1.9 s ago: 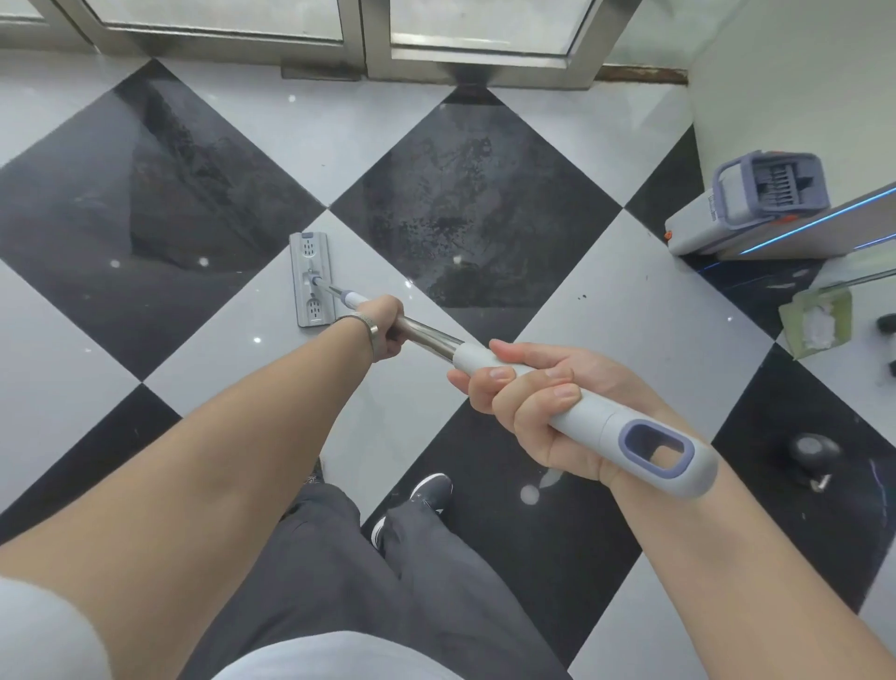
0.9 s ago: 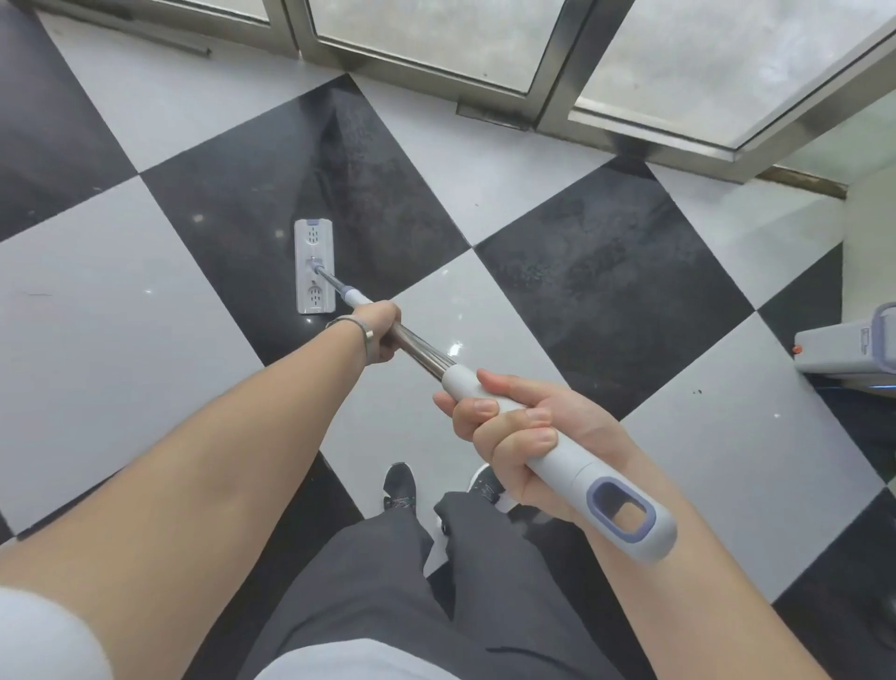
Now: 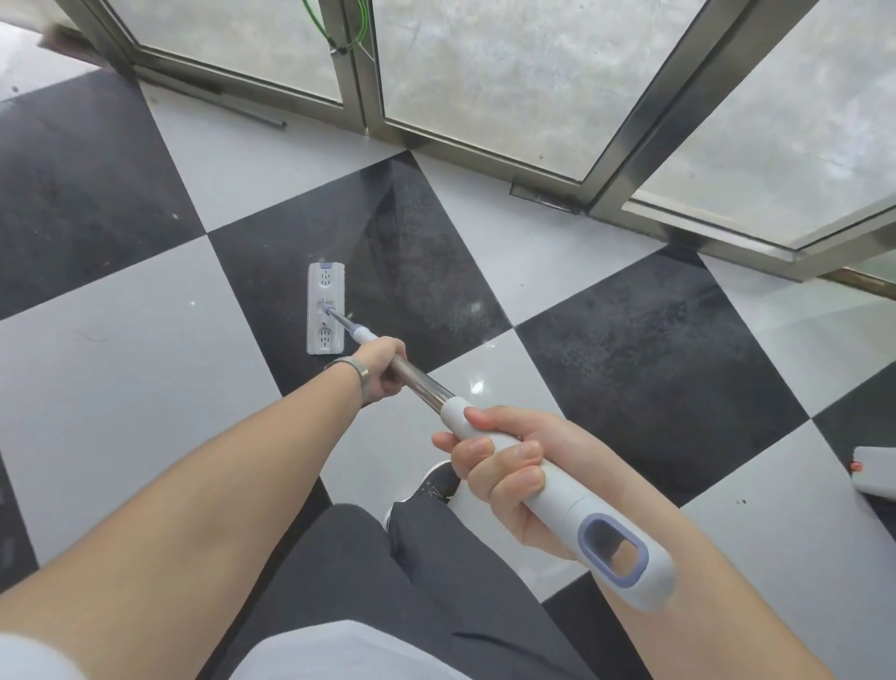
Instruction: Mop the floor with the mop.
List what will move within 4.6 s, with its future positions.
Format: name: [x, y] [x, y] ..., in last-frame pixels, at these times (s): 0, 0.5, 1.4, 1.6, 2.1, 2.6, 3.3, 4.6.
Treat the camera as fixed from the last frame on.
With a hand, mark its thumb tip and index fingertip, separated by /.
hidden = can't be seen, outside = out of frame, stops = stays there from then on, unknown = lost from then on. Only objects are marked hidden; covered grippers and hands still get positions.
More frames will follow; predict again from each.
flat mop with steel pole and gray grip: [414, 379] [380, 299] [311, 172] [326, 149] [318, 115] [257, 116] [386, 169] [229, 160]
left hand: [402, 364]/[393, 359] [385, 296]/[374, 296] [335, 183]/[333, 191] [344, 163]/[342, 170] [336, 141]/[331, 136] [277, 146]/[271, 137] [400, 189]/[400, 194] [259, 184]/[253, 181]

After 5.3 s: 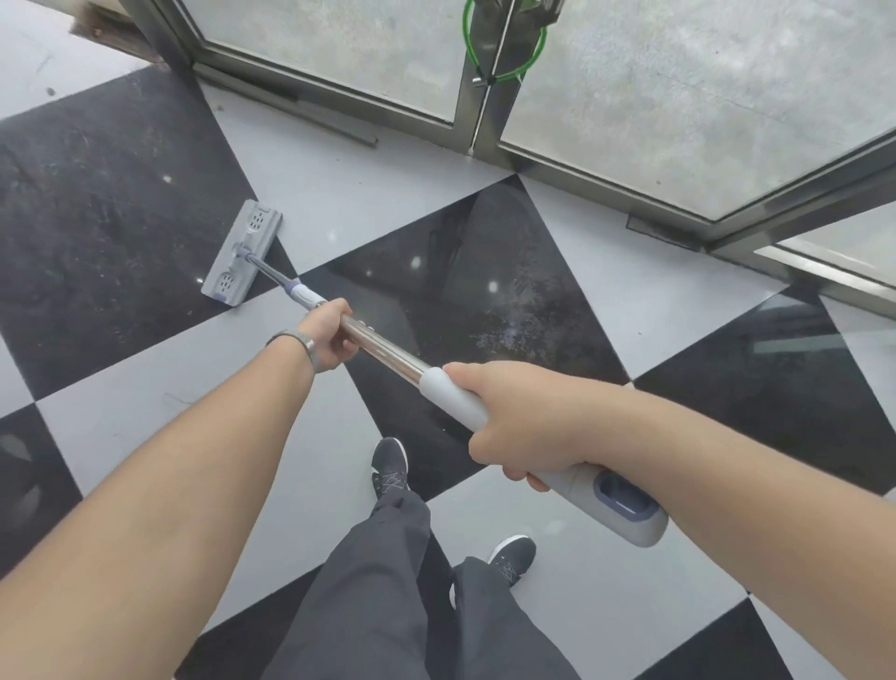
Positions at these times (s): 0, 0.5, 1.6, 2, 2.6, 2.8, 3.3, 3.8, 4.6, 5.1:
flat mop with steel pole and gray grip: [374, 345] [428, 445] outside outside [700, 674] [613, 650] [412, 630] [510, 679] outside outside
left hand: [354, 320]/[352, 323] [393, 393]/[393, 397] [697, 560]/[701, 572] [722, 581]/[731, 586] [602, 564]/[602, 559] [536, 546]/[539, 548] [379, 528]/[374, 533] [452, 572]/[460, 583] [710, 644]/[722, 668] [825, 634]/[841, 654]
right hand: [495, 432]/[464, 415] [583, 579]/[542, 554] outside outside outside outside outside outside outside outside

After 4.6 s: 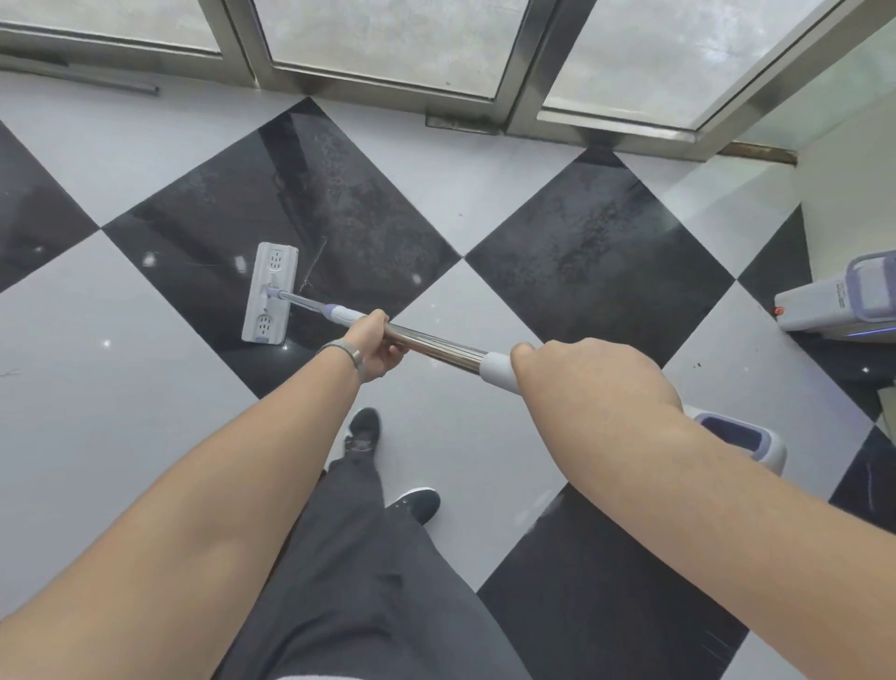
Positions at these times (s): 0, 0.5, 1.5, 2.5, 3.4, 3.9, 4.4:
flat mop with steel pole and gray grip: [420, 344] [565, 315] [835, 301] outside outside outside outside
left hand: [389, 326]/[390, 332] [505, 304]/[509, 308] [735, 289]/[742, 296] outside outside outside outside
right hand: [589, 398]/[552, 383] [765, 354]/[701, 327] outside outside outside outside outside

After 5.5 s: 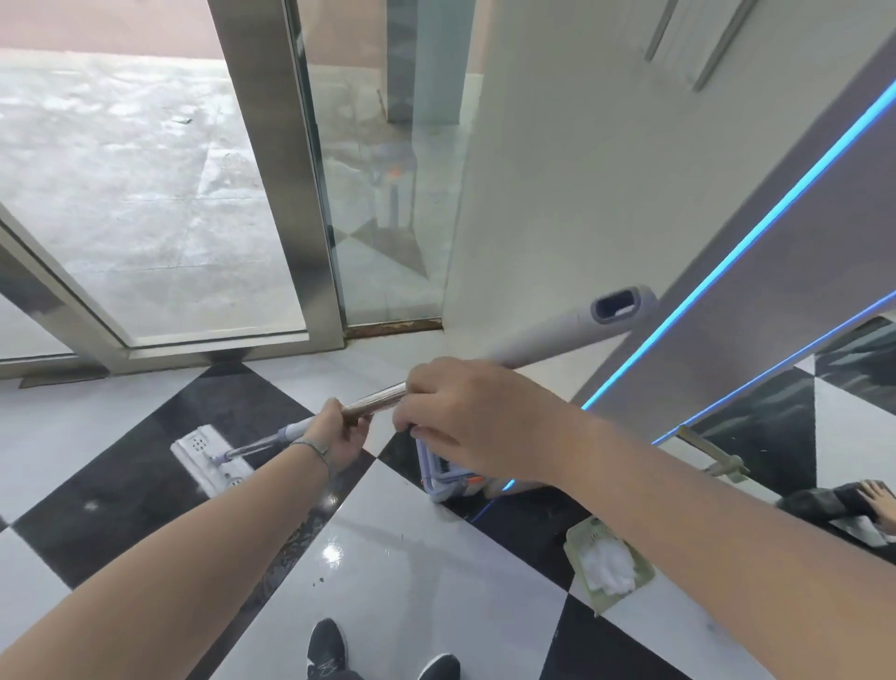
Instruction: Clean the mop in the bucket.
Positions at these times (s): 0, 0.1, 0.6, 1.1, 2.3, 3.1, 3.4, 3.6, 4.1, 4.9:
flat mop with steel pole and gray grip: [374, 402] [374, 381] [361, 368] [373, 349] [438, 401] [415, 418] [409, 407] [409, 405] [412, 378] [428, 325]
left hand: [347, 408]/[364, 410] [344, 399]/[360, 395] [350, 387]/[369, 387] [382, 404]/[379, 394] [423, 434]/[423, 443] [404, 442]/[400, 452] [392, 435]/[398, 445] [396, 433]/[398, 443] [403, 408]/[398, 421] [433, 377]/[401, 386]
right hand: [421, 424]/[419, 425] [403, 427]/[420, 426] [399, 223]/[421, 250] [363, 187]/[390, 208] [478, 259]/[501, 280] [456, 298]/[463, 315] [441, 284]/[457, 301] [435, 276]/[463, 297] [440, 228]/[466, 258] [453, 112]/[516, 126]

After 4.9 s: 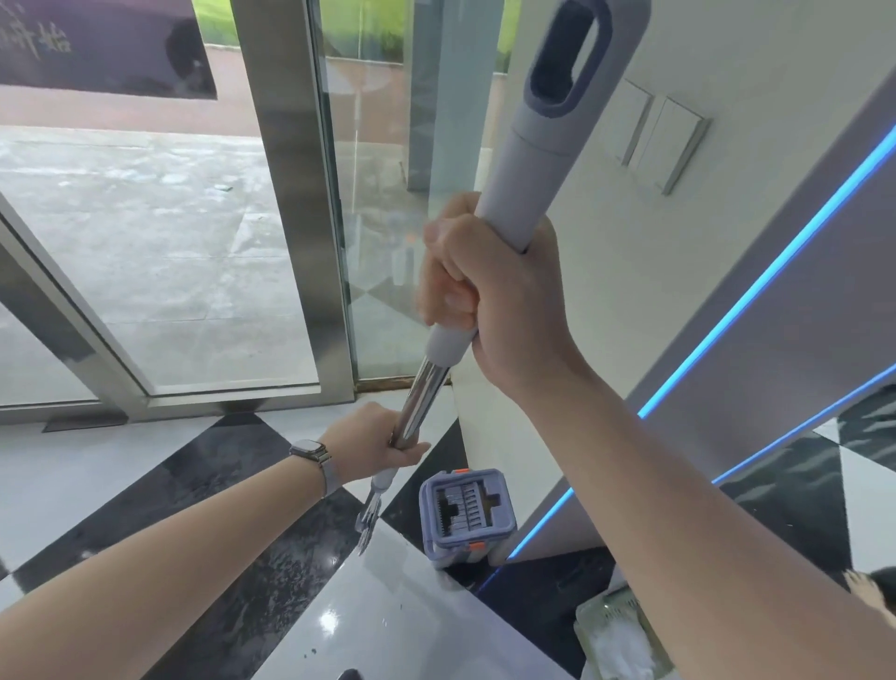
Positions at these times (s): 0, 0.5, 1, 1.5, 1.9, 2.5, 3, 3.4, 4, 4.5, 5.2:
flat mop with steel pole and gray grip: [417, 405] [440, 340] [511, 255] [594, 144] [636, 87] [625, 122] [585, 169] [553, 170] [557, 125] [561, 91] [574, 60]
left hand: [427, 447]/[397, 453] [448, 393]/[412, 400] [506, 343]/[457, 360] [557, 262]/[522, 296] [586, 229]/[546, 266] [584, 252]/[545, 285] [568, 271]/[529, 297] [549, 269]/[512, 297] [545, 235]/[520, 274] [555, 206]/[530, 236] [586, 210]/[535, 207]
right hand: [428, 256]/[467, 281] [475, 27]/[545, 45] outside unknown

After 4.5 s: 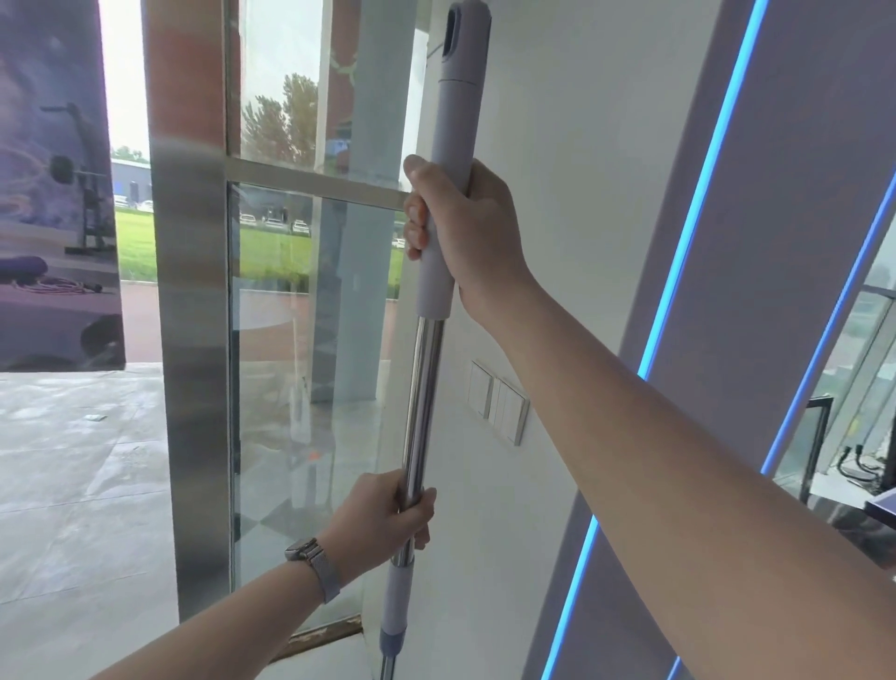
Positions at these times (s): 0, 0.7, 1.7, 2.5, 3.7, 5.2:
flat mop with steel pole and gray grip: [416, 446] [420, 437] [445, 440] [453, 468] [434, 598] [383, 654]
left hand: [430, 491]/[414, 516] [451, 498]/[412, 505] [470, 505]/[434, 513] [474, 529]/[443, 536] [443, 637]/[427, 662] outside
right hand: [412, 181]/[426, 205] [406, 171]/[424, 195] [453, 197]/[468, 212] [462, 230]/[477, 250] [431, 455]/[450, 479] [365, 553]/[381, 578]

